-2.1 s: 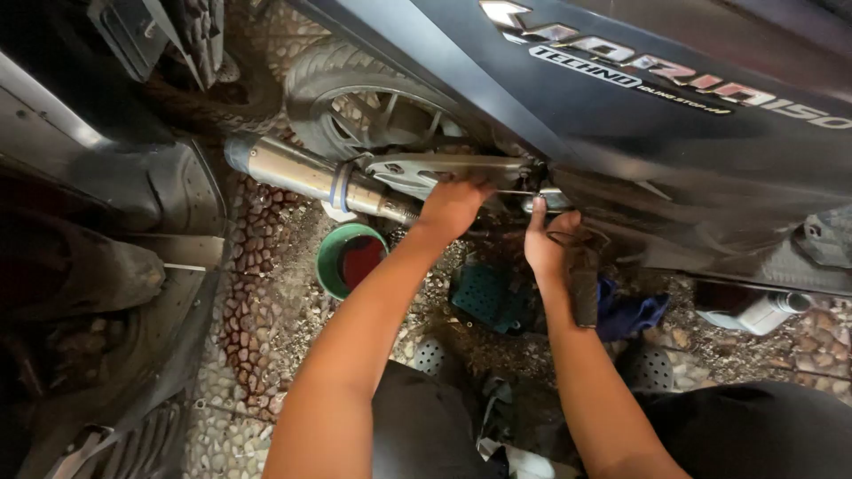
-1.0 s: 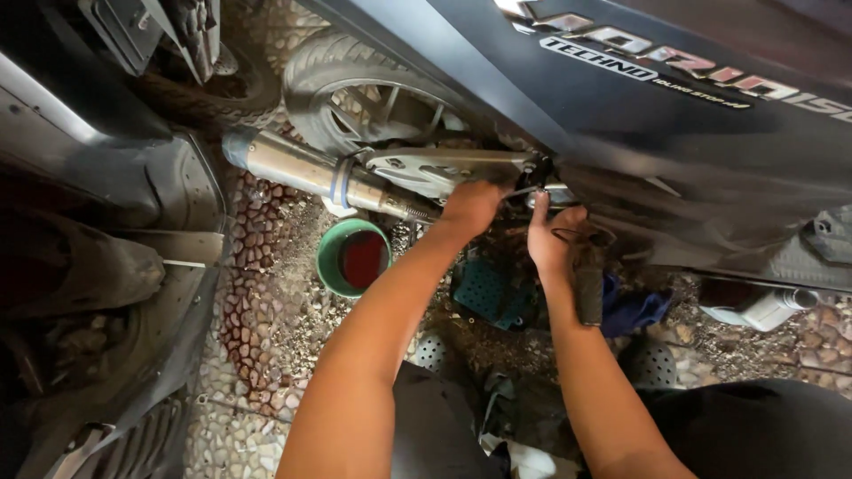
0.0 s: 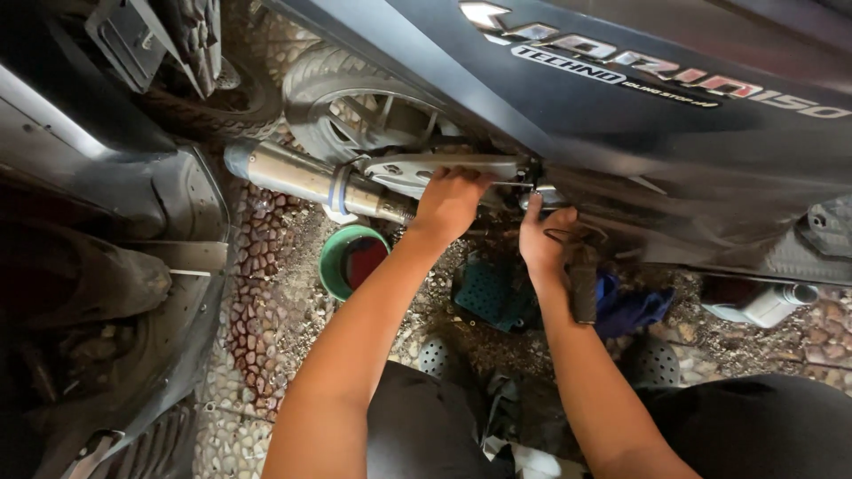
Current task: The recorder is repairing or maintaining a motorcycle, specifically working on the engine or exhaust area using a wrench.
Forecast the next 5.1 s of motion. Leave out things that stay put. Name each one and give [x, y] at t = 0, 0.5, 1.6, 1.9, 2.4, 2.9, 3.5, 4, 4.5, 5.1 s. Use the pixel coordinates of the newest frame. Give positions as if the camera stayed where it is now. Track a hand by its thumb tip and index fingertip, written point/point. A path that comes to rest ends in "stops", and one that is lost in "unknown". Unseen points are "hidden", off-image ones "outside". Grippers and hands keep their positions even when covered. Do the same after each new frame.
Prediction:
small silver wrench: [503, 184] [512, 197] [508, 201] [507, 200] [500, 193] [510, 183] [502, 190] [510, 196] [503, 181] [502, 187]
left hand: [477, 190]/[490, 177] [494, 202]/[495, 202] [487, 208]/[486, 210] [489, 206]/[505, 196] [467, 199]/[487, 188] [484, 193]/[495, 176] [471, 197]/[483, 193] [488, 204]/[507, 193] [468, 192]/[487, 173] [466, 196]/[474, 192]

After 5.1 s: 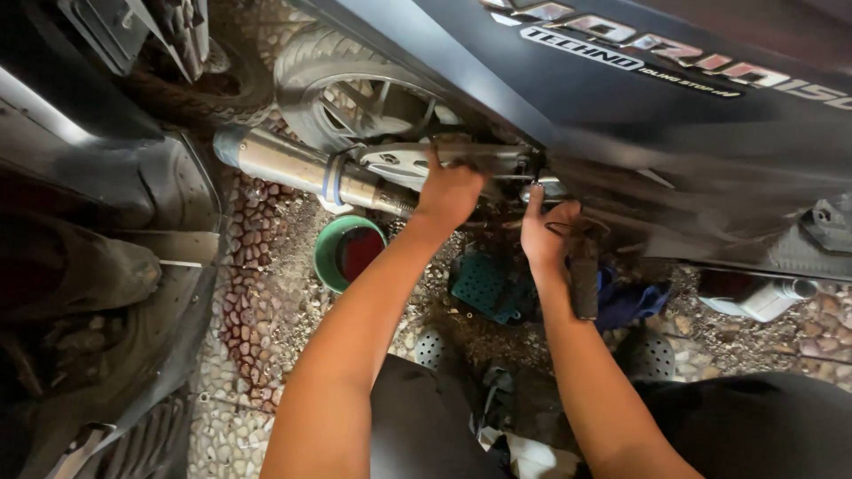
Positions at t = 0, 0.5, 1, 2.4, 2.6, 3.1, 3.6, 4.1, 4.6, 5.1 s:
left hand: [467, 187]/[476, 183] [484, 205]/[505, 193] [485, 197]/[496, 191] [479, 184]/[502, 161] [476, 185]/[501, 164] [480, 206]/[494, 197] [477, 190]/[494, 186] [489, 184]/[503, 167] [472, 193]/[492, 185] [480, 195]/[497, 188]

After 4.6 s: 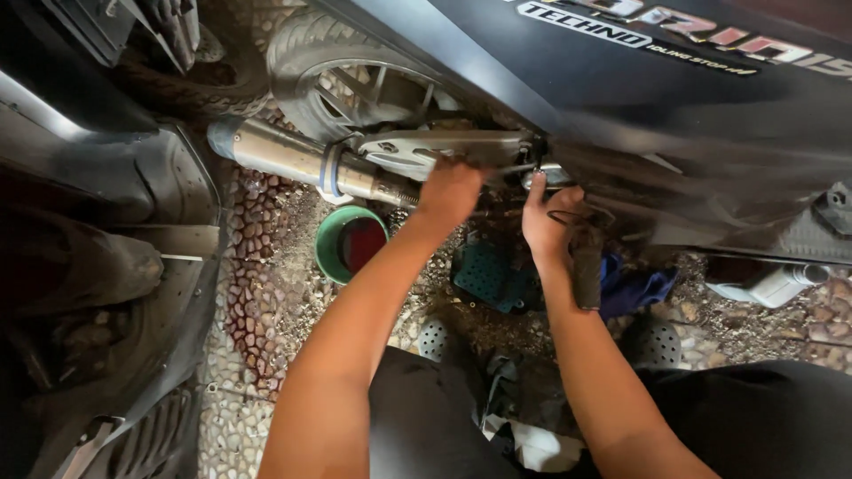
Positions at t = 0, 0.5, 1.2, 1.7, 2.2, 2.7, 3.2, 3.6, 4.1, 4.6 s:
left hand: [469, 182]/[489, 173] [477, 184]/[494, 176] [484, 166]/[496, 150] [493, 180]/[510, 166] [467, 170]/[488, 153] [461, 171]/[485, 157] [480, 188]/[499, 178] [467, 183]/[494, 151] [484, 191]/[488, 187] [464, 171]/[473, 168]

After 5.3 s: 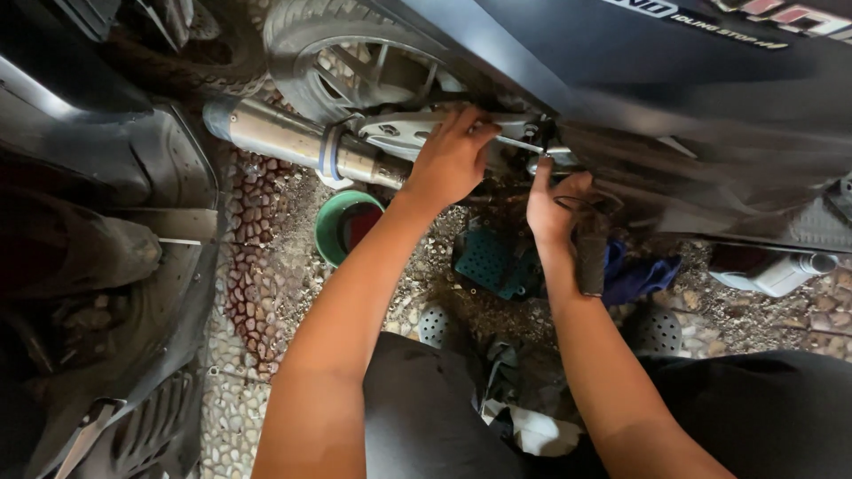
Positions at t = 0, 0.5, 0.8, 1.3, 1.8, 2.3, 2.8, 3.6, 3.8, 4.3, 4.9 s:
small silver wrench: [510, 141] [510, 169] [501, 156] [515, 141] [518, 143] [505, 148] [513, 166] [515, 144] [514, 160] [513, 162] [520, 166]
left hand: [481, 152]/[496, 132] [483, 183]/[495, 174] [450, 163]/[473, 150] [473, 154]/[505, 122] [485, 145]/[504, 124] [467, 156]/[475, 147] [486, 174]/[495, 174] [473, 153]/[489, 132] [471, 174]/[488, 162] [478, 175]/[494, 166] [492, 182]/[512, 169]
right hand: [544, 158]/[573, 160] [541, 159]/[585, 159] [534, 162]/[579, 164] [542, 160]/[573, 162] [543, 161]/[563, 171] [542, 161]/[563, 182] [542, 160]/[570, 174] [548, 160]/[568, 174] [546, 159]/[574, 171] [544, 158]/[567, 177] [544, 160]/[583, 170]

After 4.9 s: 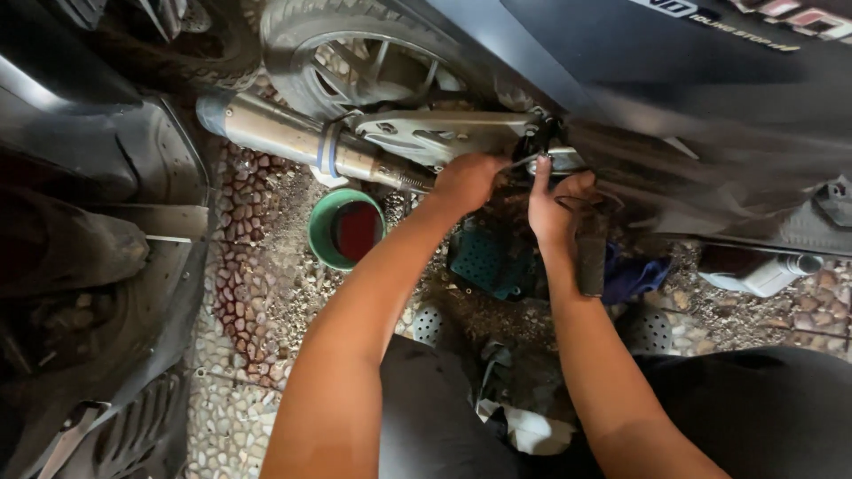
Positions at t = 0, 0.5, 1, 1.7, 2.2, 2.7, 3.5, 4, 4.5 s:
small silver wrench: [516, 164] [515, 161] [476, 167] [512, 200] [533, 206] [546, 215] [529, 193] [513, 183] [493, 148]
left hand: [488, 179]/[508, 166] [482, 168]/[493, 157] [444, 179]/[447, 177] [491, 211]/[481, 210] [516, 216]/[505, 217] [531, 253]/[520, 250] [507, 201]/[508, 190] [473, 188]/[486, 183] [462, 163]/[466, 153]
right hand: [541, 158]/[579, 168] [549, 165]/[612, 158] [477, 270]/[483, 216] [560, 233]/[557, 191] [564, 209]/[573, 201] [562, 210]/[562, 191] [566, 194]/[576, 186] [546, 203]/[553, 182] [518, 223]/[542, 196]

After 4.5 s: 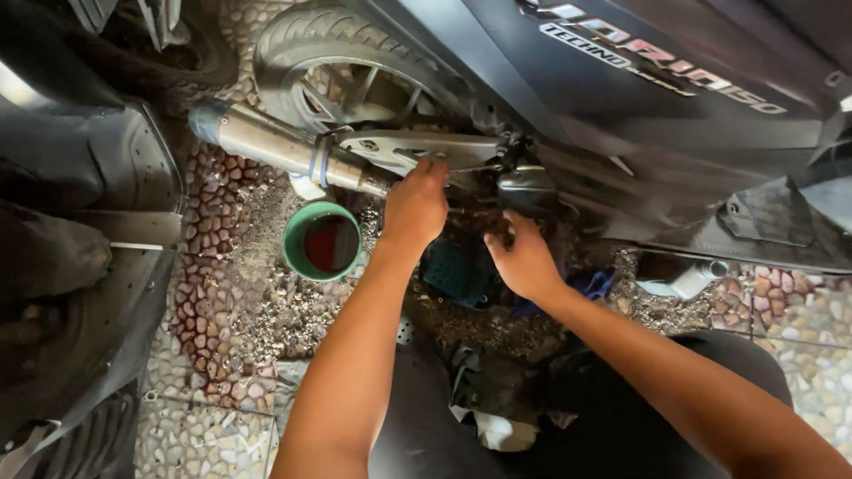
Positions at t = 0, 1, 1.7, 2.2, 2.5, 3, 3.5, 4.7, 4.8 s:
small silver wrench: [467, 169] [461, 168] [470, 169] [489, 167] [475, 165] [479, 190] [470, 185] [488, 170] [483, 168]
left hand: [441, 182]/[444, 173] [432, 180]/[439, 165] [440, 179]/[455, 159] [464, 176]/[487, 150] [457, 165]/[458, 154] [460, 196]/[473, 175] [449, 192]/[455, 190] [475, 178]/[478, 164] [461, 180]/[471, 161]
right hand: [489, 235]/[507, 212] [505, 206]/[543, 207] [493, 180]/[513, 186] [489, 184]/[512, 194] [491, 186]/[513, 196] [498, 184]/[513, 197] [489, 186]/[532, 198] [503, 182]/[518, 186] [502, 183]/[512, 190]

